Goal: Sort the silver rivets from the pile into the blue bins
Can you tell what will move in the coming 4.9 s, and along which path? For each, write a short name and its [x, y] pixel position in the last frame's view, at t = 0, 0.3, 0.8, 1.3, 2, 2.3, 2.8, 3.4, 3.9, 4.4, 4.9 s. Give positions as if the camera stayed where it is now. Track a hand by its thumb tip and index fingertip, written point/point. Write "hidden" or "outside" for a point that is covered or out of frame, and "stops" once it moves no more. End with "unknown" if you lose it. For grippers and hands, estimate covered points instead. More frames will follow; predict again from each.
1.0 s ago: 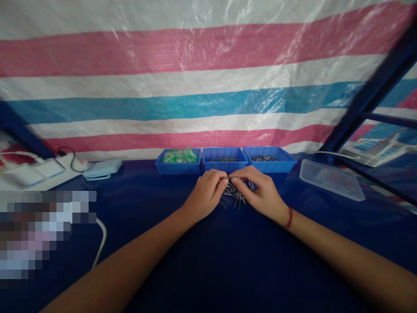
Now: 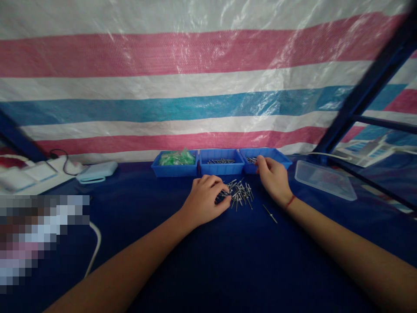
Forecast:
left hand: [228, 196]/[228, 192] [222, 196]/[224, 192] [225, 194]/[224, 192] [220, 184]/[221, 186] [221, 182]/[223, 181] [223, 182]/[224, 181] [221, 181]/[222, 179] [227, 194]/[230, 191] [229, 200]/[232, 198] [226, 201]/[229, 198] [219, 180]/[223, 182]
right hand: [259, 157]/[255, 169] [246, 164]/[245, 176] [238, 172]/[243, 185] [230, 186]/[227, 184] [226, 185]/[224, 184] [225, 188]/[223, 186] [231, 181]/[232, 179] [266, 154]/[264, 149] [242, 176]/[236, 176] [235, 185]/[230, 189] [230, 186]/[225, 186]

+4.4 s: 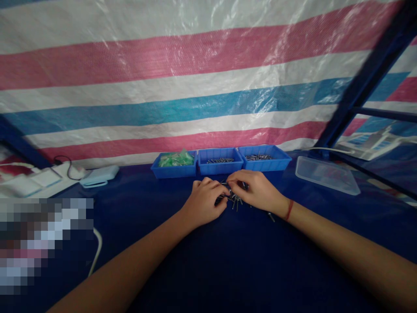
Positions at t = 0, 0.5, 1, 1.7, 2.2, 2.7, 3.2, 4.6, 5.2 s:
silver rivet: hidden [222, 180] [224, 178] [219, 181] [244, 153] hidden hidden hidden hidden
silver rivet: hidden hidden hidden hidden hidden hidden [226, 180] [219, 181] [256, 150]
left hand: [225, 200]/[228, 197] [216, 179]/[221, 181] [222, 183]/[224, 180] [221, 184]/[221, 183] [219, 182]/[220, 171] [225, 198]/[228, 192] [222, 185]/[222, 187] [219, 185]/[220, 183] [221, 187]/[224, 183]
right hand: [232, 184]/[228, 188] [228, 185]/[223, 185] [225, 181]/[224, 180] [225, 181]/[224, 181] [245, 159]/[244, 165] [251, 156]/[250, 169] [231, 177]/[230, 182] [226, 183]/[223, 185] [253, 154]/[252, 163]

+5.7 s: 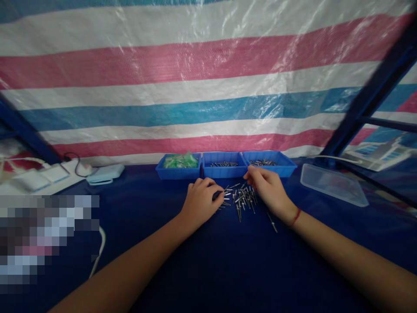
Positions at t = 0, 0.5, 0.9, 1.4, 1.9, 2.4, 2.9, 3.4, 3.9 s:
silver rivet: hidden hidden [227, 184] [229, 185] [226, 185] [230, 176] [258, 162] hidden hidden
left hand: [222, 193]/[223, 192] [222, 190]/[223, 192] [223, 187]/[225, 187] [227, 189]/[229, 188] [224, 187]/[225, 185] [224, 186]/[225, 179] [228, 197]/[229, 191] [226, 193]/[225, 196] [228, 190]/[227, 183]
right hand: [248, 166]/[245, 180] [233, 186]/[237, 196] [231, 186]/[231, 185] [232, 185]/[230, 187] [230, 189]/[227, 194] [235, 180]/[235, 187] [266, 160]/[260, 165] [242, 174]/[238, 184] [232, 192]/[228, 195]

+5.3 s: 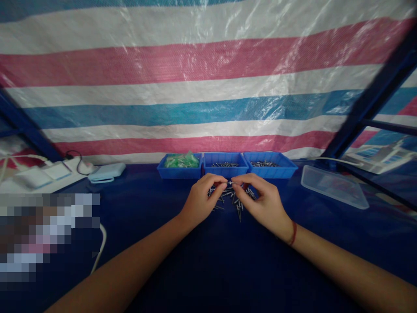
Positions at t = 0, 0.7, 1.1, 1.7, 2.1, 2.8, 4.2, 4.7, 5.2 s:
silver rivet: [274, 228] [274, 228] [274, 228] [274, 228] [274, 228] [274, 228] [273, 233] [249, 205] [230, 184]
left hand: [224, 185]/[227, 184] [224, 189]/[229, 185] [227, 198]/[227, 197] [227, 189]/[228, 188] [225, 188]/[228, 187] [225, 187]/[228, 186] [272, 257]/[282, 241] [250, 216]/[262, 218] [228, 188]/[229, 174]
right hand: [236, 186]/[232, 182] [266, 159]/[267, 156] [247, 176]/[243, 171] [231, 191]/[227, 191] [228, 194]/[228, 198] [232, 190]/[229, 191] [248, 173]/[243, 171] [250, 173]/[245, 170] [233, 185]/[230, 188]

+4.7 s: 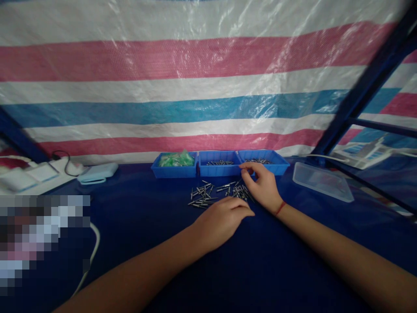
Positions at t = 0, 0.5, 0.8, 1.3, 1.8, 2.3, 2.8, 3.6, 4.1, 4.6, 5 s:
silver rivet: [243, 202] [225, 182] [226, 183] [228, 181] [222, 182] [240, 158] hidden hidden hidden hidden hidden
left hand: [244, 213]/[255, 214] [223, 186]/[223, 172] [225, 185]/[223, 172] [228, 187]/[231, 182] [224, 184]/[224, 179] [220, 184]/[215, 168] [237, 206]/[233, 198] [223, 183]/[226, 179] [222, 182]/[225, 179] [225, 183]/[229, 181] [224, 183]/[225, 179]
right hand: [244, 171]/[239, 168] [228, 183]/[225, 186] [229, 182]/[228, 186] [229, 182]/[230, 185] [229, 182]/[229, 184] [244, 166]/[245, 174] [246, 163]/[248, 161] [224, 199]/[226, 198] [228, 181]/[226, 181] stops

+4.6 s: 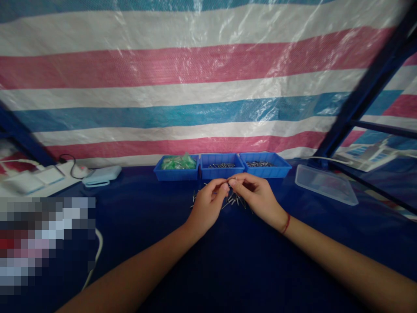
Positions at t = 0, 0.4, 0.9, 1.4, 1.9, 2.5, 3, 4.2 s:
left hand: [227, 186]/[231, 184] [226, 186]/[227, 182] [227, 186]/[224, 180] [232, 204]/[230, 202] [224, 192]/[226, 194] [226, 189]/[226, 190] [224, 187]/[226, 187] [232, 203]/[230, 204]
right hand: [230, 182]/[229, 183] [230, 183]/[230, 183] [228, 185]/[226, 188] [264, 161]/[263, 158] [233, 195]/[229, 192] [227, 194]/[228, 200] [229, 192]/[225, 195] [253, 167]/[254, 156]

